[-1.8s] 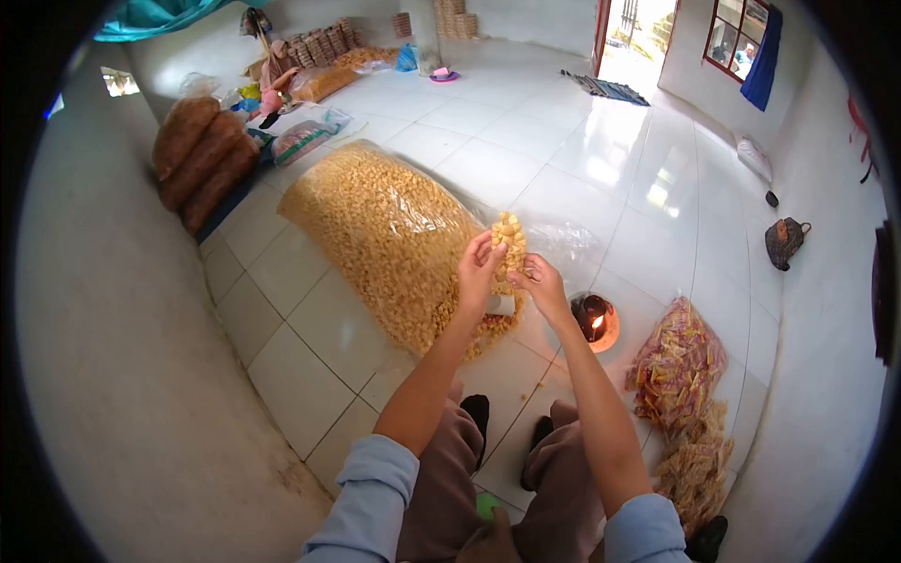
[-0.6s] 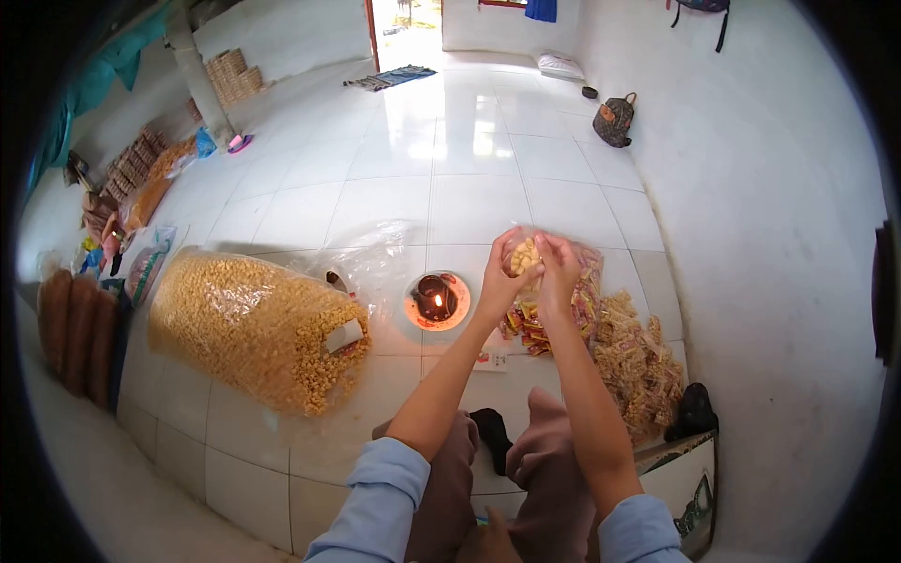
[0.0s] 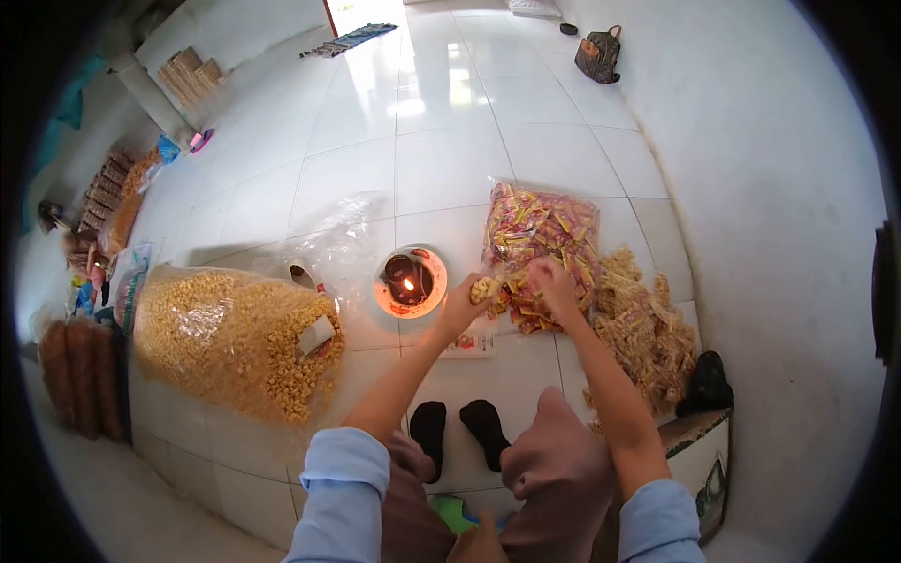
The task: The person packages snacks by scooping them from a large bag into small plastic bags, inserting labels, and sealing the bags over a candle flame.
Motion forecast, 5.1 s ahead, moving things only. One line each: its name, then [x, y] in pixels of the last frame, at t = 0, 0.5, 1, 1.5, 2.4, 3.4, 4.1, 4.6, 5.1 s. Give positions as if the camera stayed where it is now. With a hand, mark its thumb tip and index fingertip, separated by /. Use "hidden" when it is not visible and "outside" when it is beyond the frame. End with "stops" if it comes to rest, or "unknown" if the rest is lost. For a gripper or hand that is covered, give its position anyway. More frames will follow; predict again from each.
small clear plastic bag of yellow snacks: [486, 291] [490, 317] [485, 313] [487, 313] [406, 308] [411, 311] [379, 292] [376, 276] [379, 274]
left hand: [495, 300]/[485, 283] [501, 323]/[488, 313] [498, 318]/[487, 307] [499, 317]/[486, 307] [437, 322]/[419, 280] [430, 320]/[427, 287] [398, 292]/[390, 261] [378, 281]/[369, 256] [376, 277]/[367, 255]
right hand: [531, 269]/[532, 269] [529, 309]/[529, 306] [522, 312]/[524, 305] [527, 297]/[531, 296] [419, 250]/[427, 241] [417, 288]/[426, 290] [399, 292]/[391, 245] [386, 311]/[409, 289] [402, 296]/[412, 280]

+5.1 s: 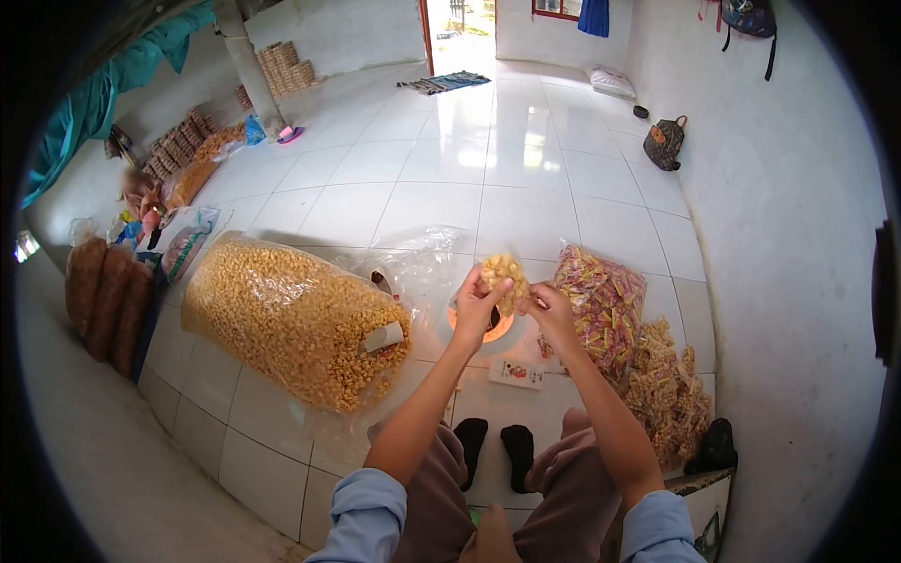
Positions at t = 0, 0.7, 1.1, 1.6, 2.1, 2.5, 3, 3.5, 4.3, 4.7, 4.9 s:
small clear plastic bag of yellow snacks: [504, 281] [505, 292] [509, 299] [510, 305] [501, 297] [499, 286] [505, 300] [513, 306] [505, 293] [513, 302] [511, 301]
left hand: [509, 280]/[502, 265] [496, 268]/[499, 257] [504, 271]/[503, 264] [499, 269]/[499, 261] [484, 270]/[486, 269] [472, 263]/[474, 264] [490, 270]/[494, 270] [498, 271]/[502, 274] [503, 282]/[499, 289] [508, 282]/[506, 283] [499, 267]/[499, 265]
right hand: [515, 302]/[520, 294] [510, 296]/[516, 283] [519, 273]/[519, 269] [516, 277]/[517, 276] [498, 317]/[502, 303] [510, 300]/[513, 290] [519, 277]/[520, 261] [517, 278]/[517, 273] [502, 300]/[512, 282] [519, 281]/[521, 279] [531, 276]/[528, 275]

